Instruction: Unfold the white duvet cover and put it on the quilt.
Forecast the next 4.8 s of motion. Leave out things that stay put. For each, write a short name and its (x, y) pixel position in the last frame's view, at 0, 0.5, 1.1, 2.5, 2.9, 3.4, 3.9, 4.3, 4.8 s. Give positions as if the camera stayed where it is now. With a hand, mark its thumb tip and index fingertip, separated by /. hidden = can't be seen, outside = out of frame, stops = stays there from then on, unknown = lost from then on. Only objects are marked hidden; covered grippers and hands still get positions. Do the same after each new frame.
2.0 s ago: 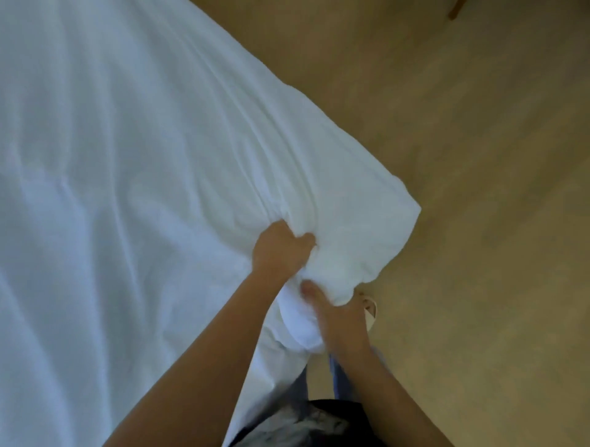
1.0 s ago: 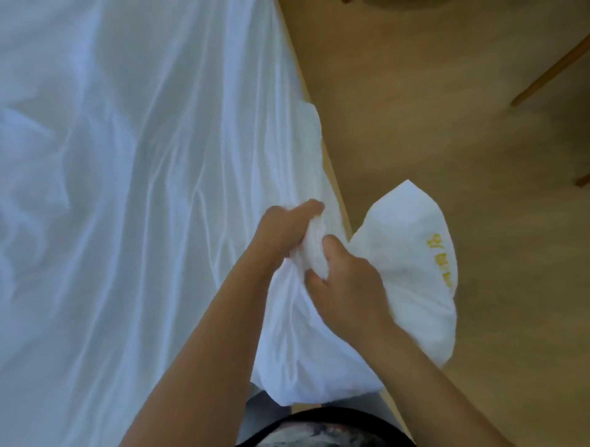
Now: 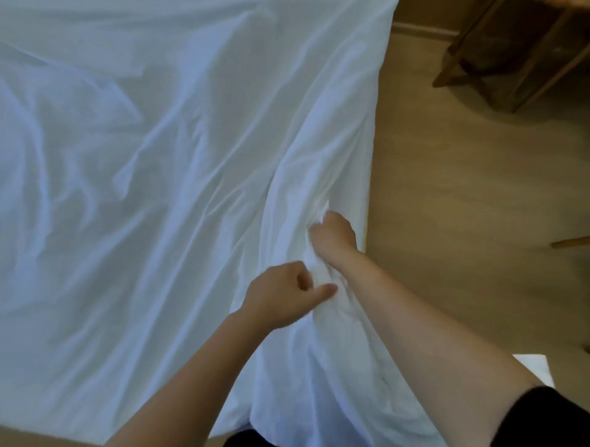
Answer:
white duvet cover with quilt inside: (180, 198) (279, 213) (301, 230) (332, 173) (324, 164) (354, 137) (324, 142) (327, 149) (319, 121)
left hand: (334, 283)/(308, 288) (351, 305)/(323, 280) (353, 299)/(349, 306) (358, 170)/(367, 180) (354, 178)/(359, 185) (378, 135)/(383, 142) (357, 157)/(360, 162) (378, 182)/(356, 180) (366, 133)/(369, 140)
right hand: (319, 222)/(316, 225) (420, 275)/(411, 269) (429, 282)/(425, 283) (407, 192)/(389, 203) (397, 172)/(383, 179) (425, 149)/(427, 147) (383, 163)/(383, 166) (419, 167)/(425, 162) (411, 146)/(418, 140)

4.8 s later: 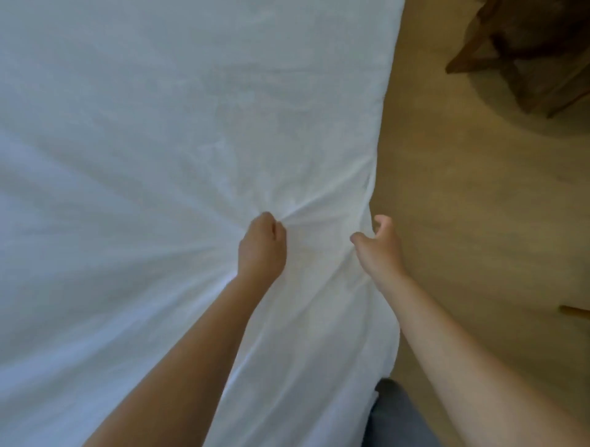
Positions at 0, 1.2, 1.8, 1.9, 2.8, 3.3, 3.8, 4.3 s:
white duvet cover with quilt inside: (189, 194) (240, 83) (220, 56) (222, 55) outside outside outside outside
left hand: (272, 217)/(276, 230) (327, 110)/(318, 120) (280, 67)/(263, 79) (283, 74)/(262, 80) (368, 1)/outside outside outside outside
right hand: (355, 232)/(373, 215) (344, 116)/(352, 120) (349, 97)/(367, 126) (347, 90)/(356, 125) outside outside outside outside

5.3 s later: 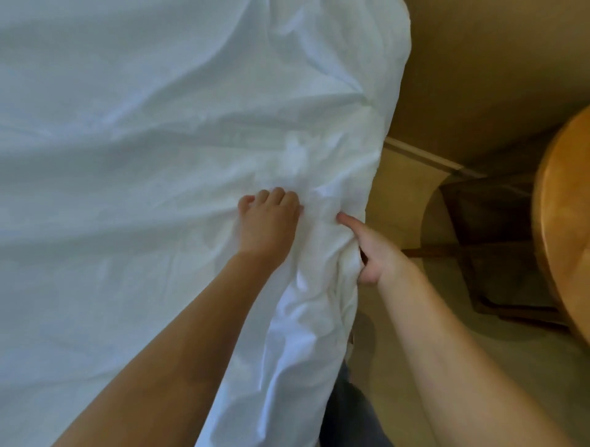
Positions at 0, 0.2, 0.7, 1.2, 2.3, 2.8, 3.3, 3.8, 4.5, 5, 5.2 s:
white duvet cover with quilt inside: (184, 189) (182, 177) (194, 133) (223, 95) (209, 84) (201, 134) (192, 181) (161, 290) (109, 378) outside outside
left hand: (294, 200)/(288, 201) (239, 164)/(243, 190) (232, 157)/(220, 162) (335, 71)/(340, 94) (310, 110)/(278, 133) (339, 222)/(324, 191) (290, 274)/(276, 262) (234, 350)/(215, 373) outside outside outside
right hand: (330, 215)/(319, 231) (335, 207)/(331, 201) (336, 183)/(344, 180) (361, 113)/(326, 152) (374, 61)/(374, 64) (359, 142)/(339, 162) (334, 227)/(342, 218) (262, 320)/(257, 316) outside/(229, 440) outside outside

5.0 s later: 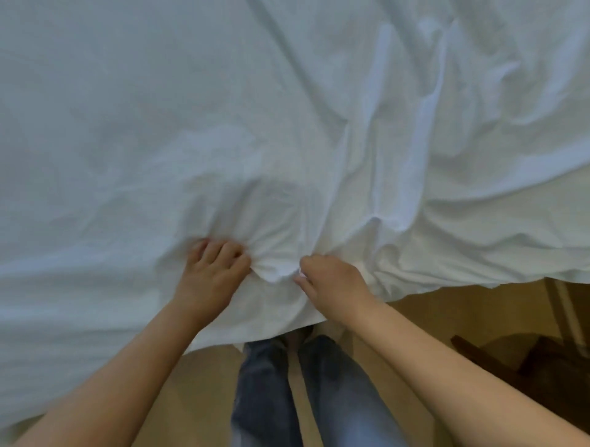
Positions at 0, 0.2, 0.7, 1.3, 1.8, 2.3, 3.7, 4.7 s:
white duvet cover with quilt inside: (272, 161) (233, 168) (69, 198) outside outside outside outside outside
left hand: (241, 264)/(241, 258) (217, 273)/(205, 280) (54, 281)/outside outside outside outside outside outside
right hand: (291, 269)/(303, 280) (244, 297)/(262, 310) (90, 256)/(140, 233) outside outside outside outside outside

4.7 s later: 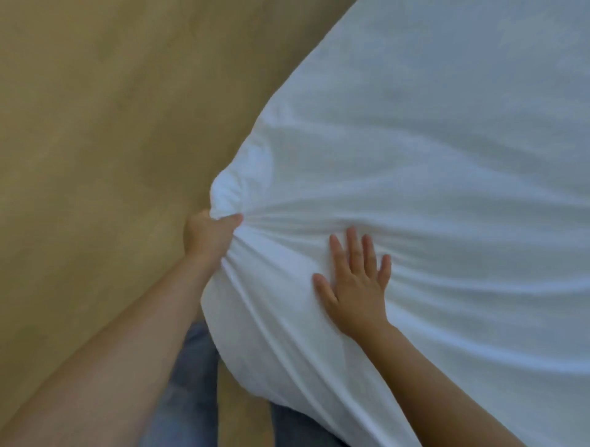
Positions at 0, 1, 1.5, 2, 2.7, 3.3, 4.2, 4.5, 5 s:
white duvet cover with quilt inside: (429, 212) (575, 108) outside outside outside outside outside outside outside
left hand: (240, 215)/(231, 217) (425, 30)/(408, 29) outside outside outside outside outside outside outside
right hand: (315, 270)/(334, 231) (417, 87)/(457, 91) outside/(539, 3) outside outside outside outside outside outside

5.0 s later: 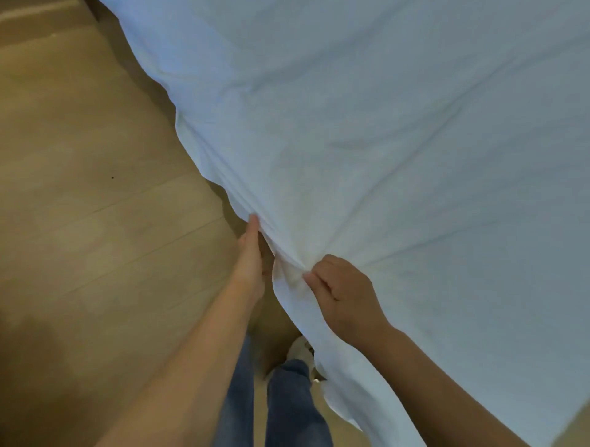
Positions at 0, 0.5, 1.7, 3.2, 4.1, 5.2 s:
white duvet cover with quilt inside: (396, 175) (378, 183) (369, 153) outside outside outside
left hand: (254, 211)/(272, 219) (205, 269)/(214, 276) (275, 234)/(265, 233) (130, 98)/(139, 95) (108, 15)/(134, 31) outside
right hand: (308, 268)/(318, 289) (288, 267)/(294, 275) (301, 234)/(296, 200) (178, 69)/(180, 69) (197, 48)/(200, 53) outside

